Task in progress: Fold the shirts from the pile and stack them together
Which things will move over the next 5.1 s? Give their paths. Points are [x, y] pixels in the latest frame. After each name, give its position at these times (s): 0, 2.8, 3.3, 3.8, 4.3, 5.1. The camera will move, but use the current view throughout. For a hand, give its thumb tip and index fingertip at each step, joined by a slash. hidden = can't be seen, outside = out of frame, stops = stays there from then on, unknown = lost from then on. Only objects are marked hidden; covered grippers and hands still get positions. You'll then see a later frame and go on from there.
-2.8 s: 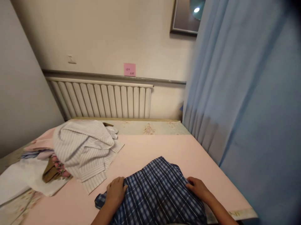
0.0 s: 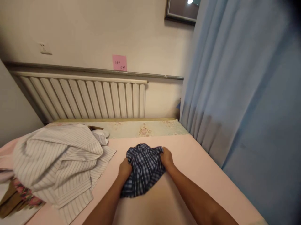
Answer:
blue plaid shirt: [143, 167] [144, 162] [145, 168] [144, 177] [141, 179] [144, 173]
right hand: [163, 155]/[159, 151] [163, 139]/[163, 137] unknown

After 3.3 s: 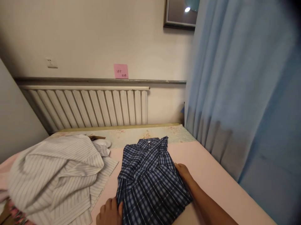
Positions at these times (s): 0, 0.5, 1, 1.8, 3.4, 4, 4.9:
blue plaid shirt: [150, 181] [148, 193] [145, 195] [148, 189] [155, 215] [154, 213] [152, 209]
left hand: [119, 203]/[117, 202] [116, 206]/[115, 204] [116, 218]/[115, 209] [133, 193]/[133, 182] unknown

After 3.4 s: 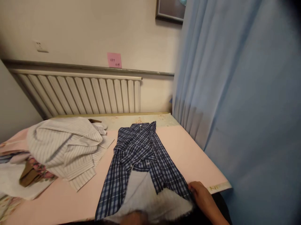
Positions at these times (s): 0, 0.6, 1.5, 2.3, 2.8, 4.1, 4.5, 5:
right hand: [195, 191]/[189, 190] [176, 192]/[172, 188] [188, 171]/[186, 169] [171, 185]/[169, 187] [164, 183]/[161, 183] [155, 198]/[152, 187] [164, 191]/[156, 184] [143, 187]/[140, 176]

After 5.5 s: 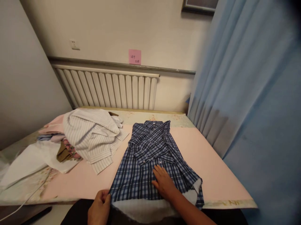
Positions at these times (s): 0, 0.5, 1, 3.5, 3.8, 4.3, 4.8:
left hand: [109, 193]/[110, 194] [112, 188]/[112, 188] [120, 172]/[120, 171] [129, 182]/[129, 175] [145, 184]/[146, 176] [146, 179]/[149, 177] [160, 168]/[163, 166]
right hand: [154, 180]/[152, 170] [152, 179]/[150, 167] [162, 171]/[158, 164] [212, 193]/[211, 195] [211, 190]/[208, 191] [203, 177]/[201, 174] [178, 161]/[176, 158]

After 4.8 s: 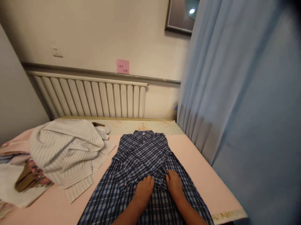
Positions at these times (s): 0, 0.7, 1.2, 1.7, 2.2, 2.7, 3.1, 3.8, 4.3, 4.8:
blue plaid shirt: [145, 176] [144, 176] [143, 170] [142, 169] [143, 172] [142, 175] [142, 174] [143, 178] stops
left hand: [149, 184]/[153, 181] [152, 177]/[152, 176] [112, 157]/[112, 159] [112, 155]/[110, 157] [116, 163]/[117, 159] [114, 173]/[116, 171] [119, 177]/[121, 170] [123, 182]/[124, 174] stops
right hand: [168, 174]/[166, 170] [175, 168]/[174, 163] [166, 177]/[164, 173] [166, 177]/[164, 172] [167, 177]/[163, 172] [168, 177]/[164, 171] [168, 177]/[164, 171] [168, 177]/[164, 173] [168, 177]/[164, 173] [178, 178]/[175, 172]

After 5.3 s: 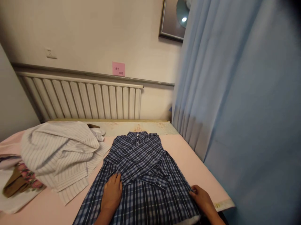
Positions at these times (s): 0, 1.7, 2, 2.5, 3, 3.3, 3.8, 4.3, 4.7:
blue plaid shirt: [138, 178] [128, 187] [126, 186] [127, 185] [126, 187] [126, 187] [128, 190] [127, 187] [127, 186]
left hand: [119, 181]/[120, 174] [120, 183]/[121, 176] [124, 207]/[124, 205] [125, 224]/outside outside outside outside outside outside
right hand: [192, 191]/[191, 190] outside outside outside outside outside outside [170, 210]/[164, 206] [148, 202]/[146, 188]

